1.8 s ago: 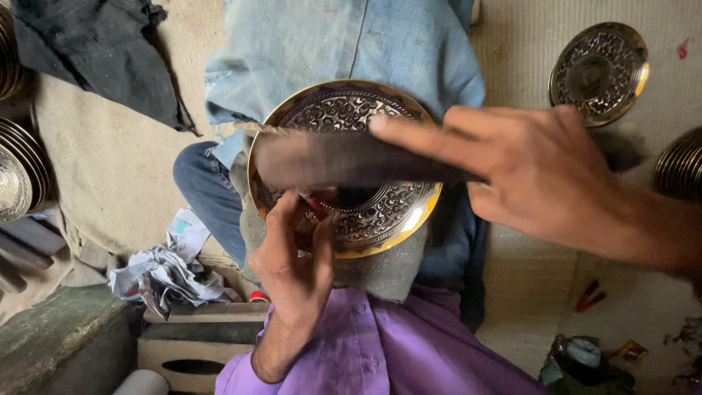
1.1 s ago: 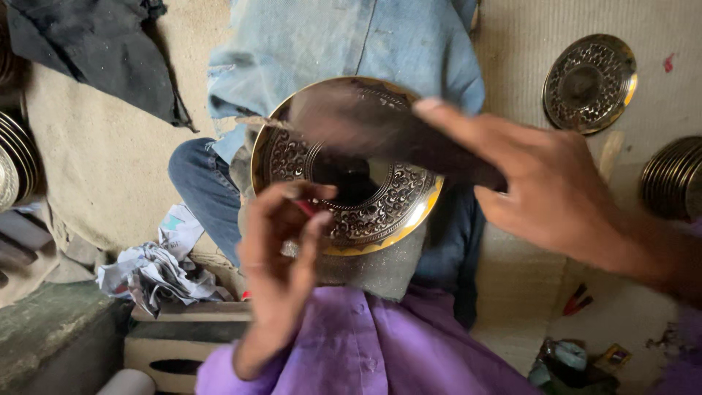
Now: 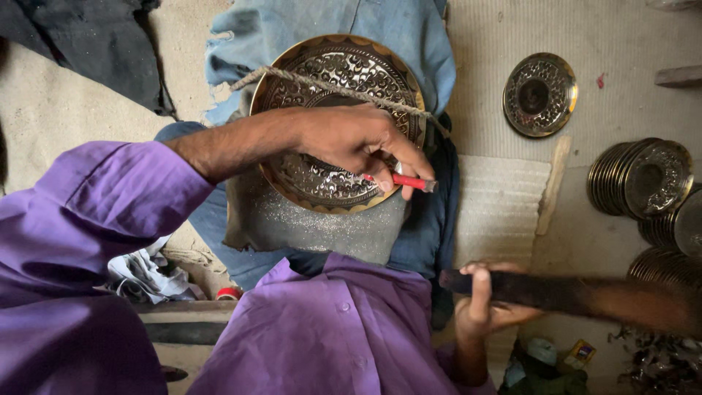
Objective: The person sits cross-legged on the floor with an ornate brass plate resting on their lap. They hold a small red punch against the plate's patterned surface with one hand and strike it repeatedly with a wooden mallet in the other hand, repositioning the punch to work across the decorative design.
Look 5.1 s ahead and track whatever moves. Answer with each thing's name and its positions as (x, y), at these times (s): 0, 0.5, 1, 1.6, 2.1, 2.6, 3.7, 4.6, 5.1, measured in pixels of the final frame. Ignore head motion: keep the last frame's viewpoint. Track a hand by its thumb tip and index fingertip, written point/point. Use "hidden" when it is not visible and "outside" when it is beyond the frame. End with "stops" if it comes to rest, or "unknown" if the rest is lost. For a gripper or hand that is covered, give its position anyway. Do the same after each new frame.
dark wooden mallet: (570, 297) (478, 235) (467, 207) (468, 201) (519, 208) (466, 199) (461, 238) (452, 261) (452, 261)
small red punch: (406, 181) (404, 183) (406, 176) (405, 177) (409, 178) (405, 178) (175, 49) (216, 111) (171, 196)
twisted rope: (346, 91) (346, 91) (346, 91) (346, 91) (346, 91) (346, 91) (346, 91) (359, 94) (302, 250)
left hand: (389, 196)/(435, 180) (387, 198)/(435, 185) (395, 190)/(440, 170) (393, 188)/(432, 169) (395, 188)/(440, 172) (395, 187)/(436, 176) (197, 79)/(196, 31) (234, 111)/(235, 79) (209, 191)/(217, 184)
right hand: (484, 273)/(552, 282) (457, 246)/(467, 238) (467, 243)/(489, 223) (474, 234)/(494, 203) (463, 227)/(502, 205) (471, 230)/(490, 204) (457, 220)/(469, 206) (472, 83)/(474, 63) (456, 183)/(453, 156)

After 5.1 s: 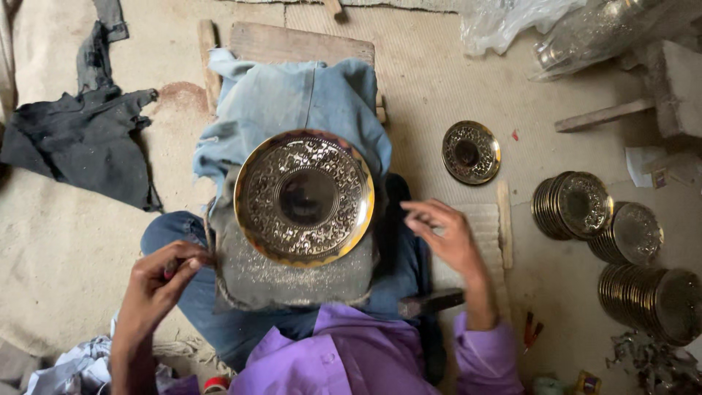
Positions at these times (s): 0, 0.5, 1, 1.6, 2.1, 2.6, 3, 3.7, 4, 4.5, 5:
small red punch: (171, 267) hidden hidden (302, 270) (314, 269) (314, 268) (304, 271) (231, 217) (233, 218) (235, 216) hidden
brass plate with floral scroll pattern: (304, 199) (300, 242) (467, 247) (582, 197) stops
brass plate with leaf pattern: (471, 151) (471, 151) (471, 151) (471, 151) (473, 150) (482, 164) (447, 169) (304, 188) (309, 199) stops
left hand: (203, 259)/(210, 252) (230, 237)/(233, 226) (313, 264)/(321, 239) (306, 257)/(313, 236) (323, 249)/(324, 231) (322, 253)/(322, 233) (314, 262)/(312, 241) (239, 209)/(228, 188) (244, 209)/(235, 191) (240, 203)/(237, 184) (210, 285)/(220, 269)
right hand: (405, 223)/(398, 203) (397, 233)/(393, 223) (470, 237)/(480, 223) (572, 176)/(567, 176) (481, 138)/(470, 159) (498, 157)/(496, 156) (465, 152)/(466, 153) (361, 170)/(355, 165) (365, 185)/(361, 182) (368, 192)/(361, 180) (405, 234)/(404, 228)

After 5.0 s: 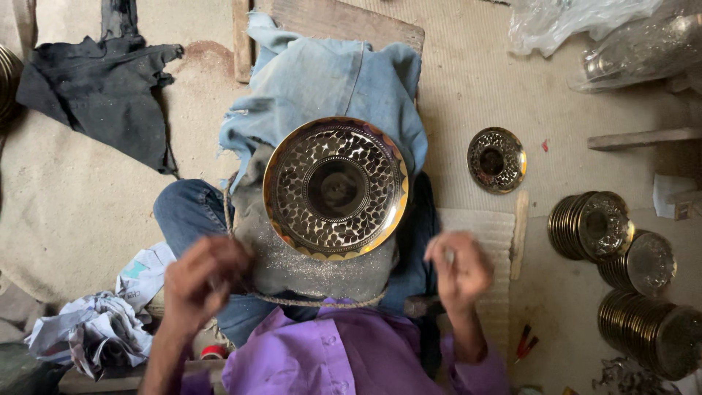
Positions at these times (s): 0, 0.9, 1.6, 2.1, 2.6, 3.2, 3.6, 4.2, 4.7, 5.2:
dark wooden mallet: (430, 305) (430, 305) (430, 305) (430, 305) (430, 305) (428, 304) (450, 268) (469, 191) (404, 183) (378, 189)
twisted rope: (307, 303) (350, 176) (344, 160) (348, 168) (345, 159) stops
left hand: (231, 269)/(243, 255) (249, 175)/(261, 158) (244, 156)/(242, 141) (282, 159)/(278, 144) (282, 150)/(279, 145) (342, 206)/(349, 177) (353, 204)/(342, 168) (349, 207)/(344, 175) (341, 203)/(348, 175) (340, 204)/(347, 181)
right hand: (437, 244)/(437, 238) (456, 201)/(448, 191) (432, 175)/(425, 151) (447, 212)/(452, 192) (408, 165)/(408, 152) (450, 288)/(432, 259) (442, 282)/(451, 254) (454, 249)/(467, 215) (433, 220)/(445, 165) (422, 208)/(422, 151)

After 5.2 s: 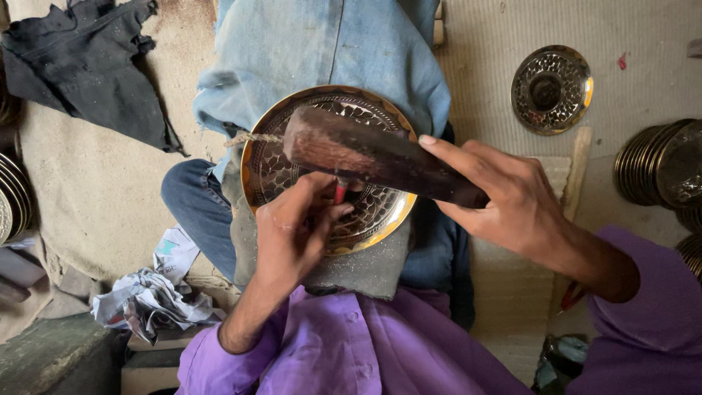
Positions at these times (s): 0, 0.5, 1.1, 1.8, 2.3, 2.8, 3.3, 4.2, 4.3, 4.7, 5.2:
dark wooden mallet: (389, 160) (490, 92) (411, 140) (411, 168) (429, 129) (474, 92) (418, 145) (436, 119) (404, 163) (414, 174) (439, 130)
left hand: (329, 205)/(333, 179) (343, 200)/(338, 169) (340, 200)/(337, 168) (342, 202)/(339, 168) (340, 202)/(337, 170) (338, 199)/(333, 167) (340, 207)/(333, 173) stops
right hand: (435, 200)/(427, 134) (456, 181)/(474, 128) (448, 194)/(428, 121) (458, 195)/(435, 126) (460, 192)/(445, 119) (468, 177)/(497, 89) (438, 196)/(452, 127) (450, 197)/(441, 136) (454, 197)/(439, 134) (455, 200)/(443, 131) (457, 203)/(446, 136)

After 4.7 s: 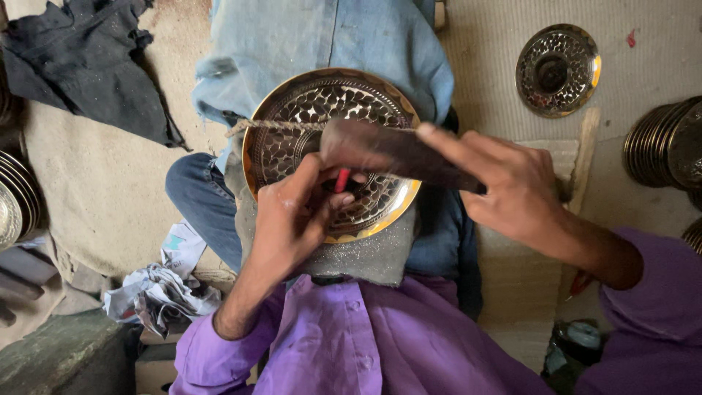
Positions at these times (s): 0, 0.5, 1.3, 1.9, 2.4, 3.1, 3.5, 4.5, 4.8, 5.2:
dark wooden mallet: (417, 157) (442, 111) (439, 118) (443, 119) (506, 208) (505, 240) (467, 218) (500, 207) (434, 213) (451, 208)
small red punch: (342, 180) (343, 177) (343, 177) (339, 176) (358, 185) (364, 221) stops
left hand: (345, 195)/(343, 161) (345, 195)/(343, 162) (341, 196)/(341, 164) (340, 193)/(339, 161) (352, 207)/(369, 165) (332, 218)/(388, 212) (328, 220)/(387, 213) stops
right hand: (460, 183)/(446, 110) (462, 186)/(449, 117) (465, 185)/(444, 118) (463, 183)/(440, 115) (435, 221)/(462, 210) (450, 256)/(519, 237) (442, 251)/(468, 223) (449, 245)/(468, 216) (452, 245)/(466, 212) (456, 243)/(468, 211)

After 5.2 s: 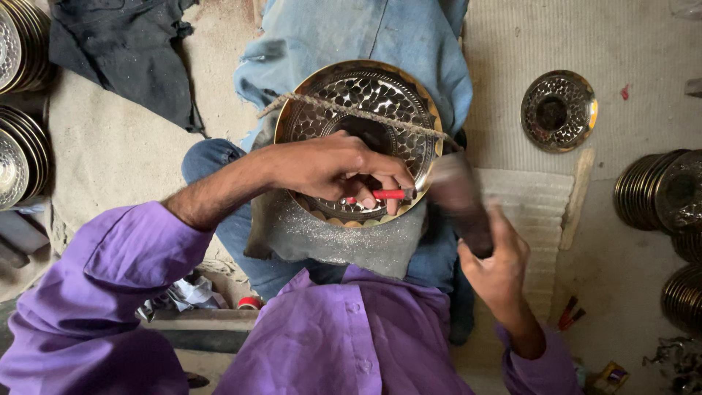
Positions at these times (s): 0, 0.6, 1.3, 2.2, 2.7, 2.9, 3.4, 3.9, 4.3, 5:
dark wooden mallet: (462, 206) (571, 219) (578, 231) (441, 192) (485, 190) (480, 188) (445, 198) (468, 182) (479, 174) (542, 94)
small red punch: (386, 195) (388, 189) (391, 187) (388, 188) (389, 187) (388, 188) (386, 186) (387, 150) (369, 156) (373, 156)
left hand: (350, 193)/(409, 187) (365, 193)/(412, 181) (374, 195)/(415, 180) (363, 189)/(412, 180) (356, 187)/(415, 179) (357, 187)/(413, 178) (369, 191)/(413, 175) (373, 168)/(401, 138) (370, 180)/(369, 140) (373, 172)/(375, 138)
right hand: (463, 240)/(479, 208) (472, 236)/(509, 221) (469, 234)/(541, 221) (455, 223)/(481, 199) (461, 225)/(492, 191) (461, 225)/(492, 189) (467, 222)/(496, 184) (460, 221)/(498, 181) (441, 216)/(471, 191) (473, 169)/(490, 132)

